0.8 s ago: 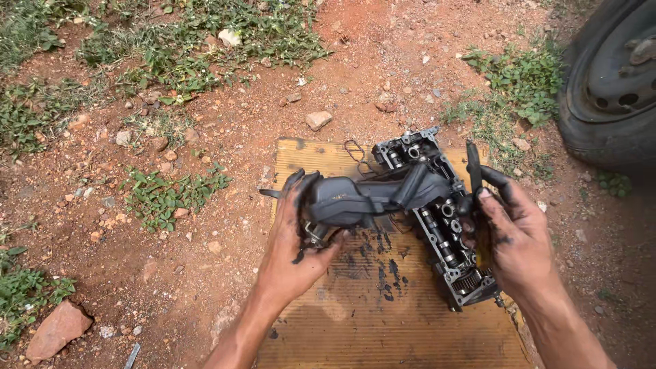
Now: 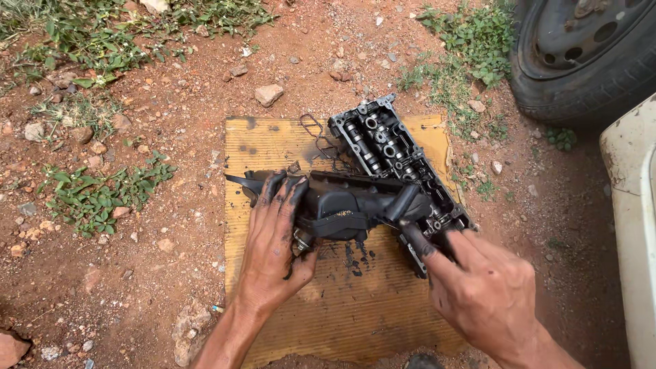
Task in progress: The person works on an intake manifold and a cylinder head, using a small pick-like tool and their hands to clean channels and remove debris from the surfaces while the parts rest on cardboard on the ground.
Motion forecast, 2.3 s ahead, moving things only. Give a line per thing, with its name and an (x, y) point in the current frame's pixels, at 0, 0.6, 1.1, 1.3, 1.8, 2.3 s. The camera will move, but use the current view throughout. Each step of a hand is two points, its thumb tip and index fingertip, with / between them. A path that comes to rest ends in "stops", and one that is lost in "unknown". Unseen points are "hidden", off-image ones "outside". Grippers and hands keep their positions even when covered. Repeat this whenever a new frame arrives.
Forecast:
black plastic intake manifold: (343, 208) (338, 220) (329, 258) (324, 265) (325, 268) (334, 277)
thin metal pick tool: (432, 195) (434, 223) (376, 250) (382, 267) (375, 273) (368, 247)
left hand: (310, 247)/(298, 178) (307, 255)/(303, 193) (289, 289)/(310, 221) (283, 290)/(309, 223) (288, 281)/(315, 213) (297, 292)/(330, 228)
right hand: (437, 237)/(430, 227) (446, 245)/(442, 226) (407, 252)/(405, 239) (407, 267)/(402, 253) (397, 268)/(394, 260) (398, 245)/(403, 238)

